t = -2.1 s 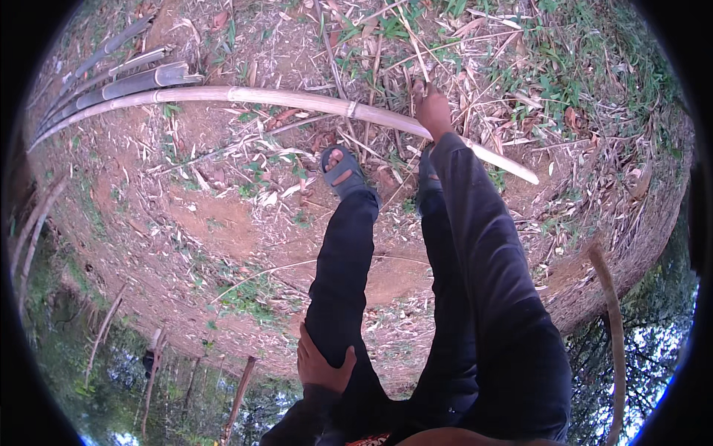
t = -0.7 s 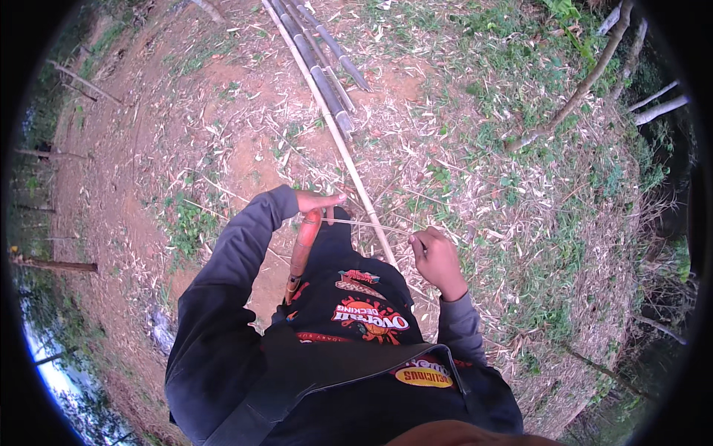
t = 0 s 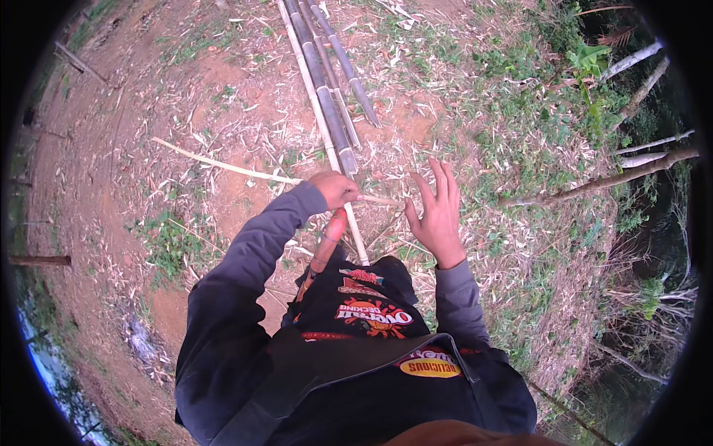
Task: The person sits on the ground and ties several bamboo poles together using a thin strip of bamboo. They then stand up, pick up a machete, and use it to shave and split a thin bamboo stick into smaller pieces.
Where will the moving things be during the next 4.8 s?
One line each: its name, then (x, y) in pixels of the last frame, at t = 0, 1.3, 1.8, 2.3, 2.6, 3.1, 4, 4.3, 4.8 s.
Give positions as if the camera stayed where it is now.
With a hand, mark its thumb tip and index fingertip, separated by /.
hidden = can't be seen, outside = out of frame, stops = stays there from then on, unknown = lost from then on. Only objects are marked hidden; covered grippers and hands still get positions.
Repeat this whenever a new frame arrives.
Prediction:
thin bamboo strip: (292, 182) (394, 29) (389, 2) (382, 52) (377, 77) (401, 83) (372, 82) (377, 80) (377, 92)
bundle of long bamboo poles: (314, 61) (314, 61) (314, 61) (314, 61) (314, 61) (314, 55) (328, 72) (336, 79) (339, 79)
left hand: (358, 196)/(348, 196) (436, 42)/(423, 41) outside (350, 95)/(346, 103) (329, 109)/(321, 115) (302, 124)/(302, 137) (318, 114)/(323, 128) (323, 110)/(330, 122) (326, 105)/(334, 115)
right hand: (412, 199)/(419, 172) (444, 30)/(441, 18) (425, 13)/(421, 14) (419, 50)/(417, 51) (421, 71)/(420, 70) (413, 79)/(412, 77) (377, 80)/(374, 81) (382, 80)/(381, 82) (382, 87)/(381, 90)

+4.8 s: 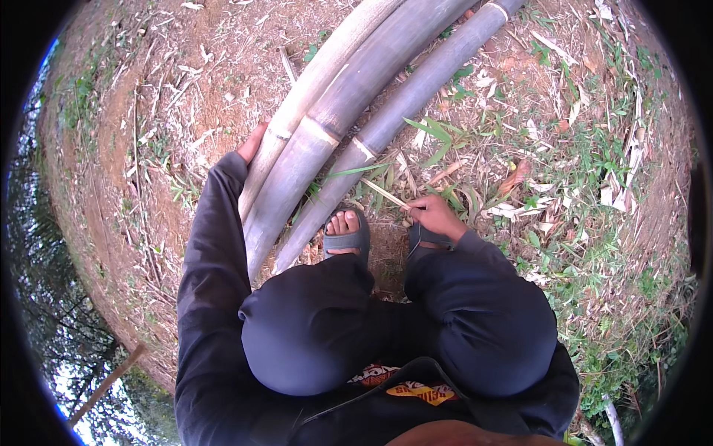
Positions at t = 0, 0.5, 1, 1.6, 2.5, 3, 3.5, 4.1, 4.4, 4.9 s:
thin bamboo strip: (392, 198) (386, 190) (382, 197) (387, 194) (394, 188) (388, 189) (386, 189) (373, 187) (367, 183) (358, 186)
bundle of long bamboo poles: (356, 89) (378, 53) outside (401, 42) (346, 100) stops
left hand: (270, 112)/(285, 132) (260, 118)/(275, 126) (277, 120)/(287, 130) (287, 128)/(298, 136) (323, 148)/(321, 147) (317, 133)/(311, 140) (295, 122)/(291, 137) (267, 105)/(278, 103) (249, 100)/(257, 96) (284, 131)/(290, 127)
right hand: (410, 208)/(405, 206) (402, 207)/(394, 206) (398, 210)/(388, 201) (366, 181)/(362, 186) (397, 194)/(396, 192) (395, 193)/(395, 191) (383, 189)/(384, 186) (418, 219)/(412, 211) (412, 209)/(406, 193) (393, 189)/(403, 198)

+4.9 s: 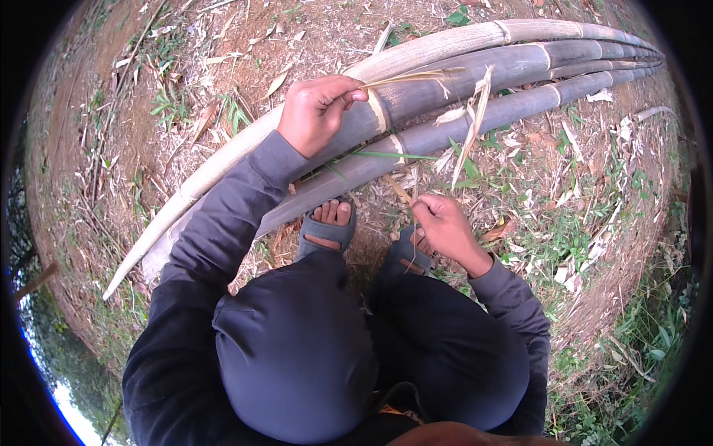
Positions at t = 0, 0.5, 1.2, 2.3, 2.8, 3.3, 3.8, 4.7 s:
thin bamboo strip: (392, 184) (396, 161) (368, 136) (377, 141) (380, 91) (389, 123) (375, 122) (376, 124)
bundle of long bamboo poles: (435, 95) (435, 95) (416, 90) (415, 96) (420, 89) stops
left hand: (353, 93)/(362, 92) (364, 167)/(379, 157) (391, 198)/(393, 187) (423, 107)/(416, 100) (420, 67)/(420, 74) (408, 56)/(409, 66) (343, 55)/(347, 59) (392, 167)/(392, 157)
right hand: (415, 201)/(417, 213) (404, 137)/(393, 160) (389, 138)/(397, 146) (384, 139)/(398, 136) (387, 139)/(392, 121) (402, 112)/(408, 106) (389, 131)/(404, 142) (384, 119)/(386, 138)

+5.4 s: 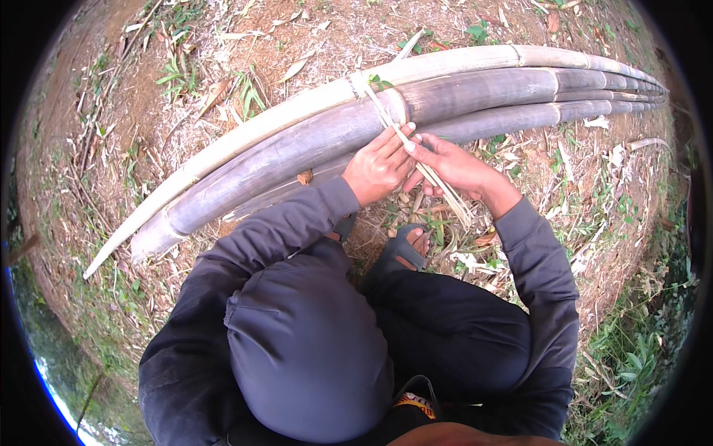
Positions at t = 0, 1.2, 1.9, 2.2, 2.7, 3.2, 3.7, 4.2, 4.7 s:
thin bamboo strip: (390, 120) (385, 114) (377, 47) (391, 74) (405, 92) (402, 47) (353, 32) (349, 19) (356, 49)
left hand: (399, 169)/(416, 152) (385, 160)/(392, 153) (377, 86)/(374, 69) (341, 103)/(334, 94) (369, 78)/(367, 72) (363, 58)/(359, 61) (346, 65)/(349, 56) (358, 55)/(356, 53) (345, 43)/(349, 39)
right hand: (409, 144)/(408, 149) (408, 166)/(404, 177) (403, 58)/(405, 54) (437, 98)/(442, 99) (450, 118)/(449, 119) (453, 65)/(448, 45) (440, 198)/(449, 181) (419, 178)/(418, 185) (424, 197)/(444, 198)

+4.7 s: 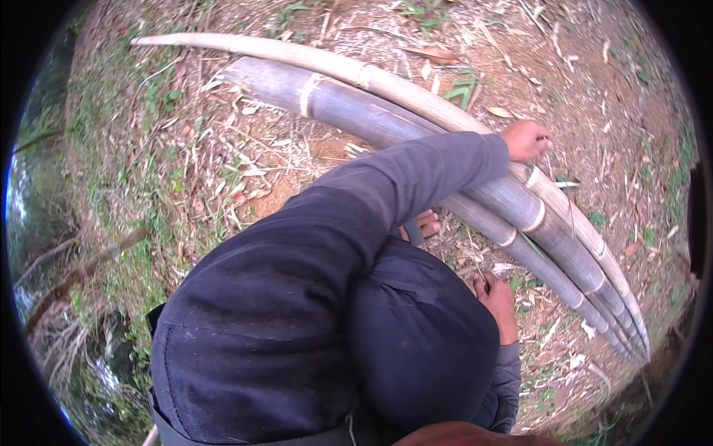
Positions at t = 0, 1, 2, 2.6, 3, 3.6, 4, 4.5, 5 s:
thin bamboo strip: (548, 156) (522, 208) (521, 206) (523, 204) (528, 206) (533, 212) (525, 208) (518, 196) (521, 198)
left hand: (549, 146)/(550, 144) (522, 183)/(531, 188) (521, 197)/(531, 188) (525, 203)/(530, 191) (521, 214)/(537, 199) (527, 205)/(534, 198) (527, 204)/(533, 198) (529, 186)/(524, 185) (523, 203)/(534, 195)
right hand: (477, 276)/(484, 289) (534, 215)/(536, 198) (539, 215)/(545, 197) (538, 213)/(544, 198) (540, 212)/(540, 205) (552, 220)/(542, 206) (543, 217)/(546, 205) (543, 189)/(538, 189) (553, 200)/(554, 197)

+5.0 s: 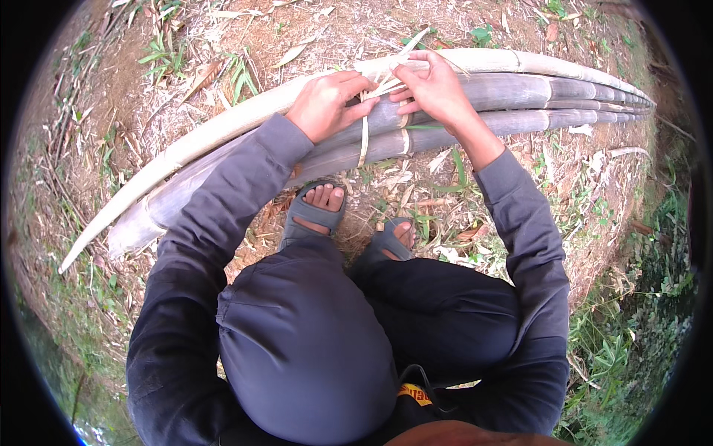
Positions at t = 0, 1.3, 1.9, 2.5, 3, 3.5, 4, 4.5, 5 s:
thin bamboo strip: (365, 103) (364, 124) (373, 126) (363, 127) (359, 136) (363, 137) (366, 133) (349, 123) (348, 129)
left hand: (370, 105)/(372, 87) (351, 118)/(358, 105) (353, 106)/(370, 101) (356, 108)/(367, 105) (351, 117)/(360, 116) (360, 115)/(367, 114) (362, 114)/(371, 110) (337, 146)/(328, 138) (347, 164)/(346, 150)
right hand: (395, 70)/(401, 64) (353, 144)/(375, 128) (367, 144)/(379, 129) (361, 137)/(364, 137) (365, 141)/(369, 139) (367, 146)/(372, 142) (354, 146)/(360, 142) (346, 159)/(338, 155) (354, 167)/(346, 156)

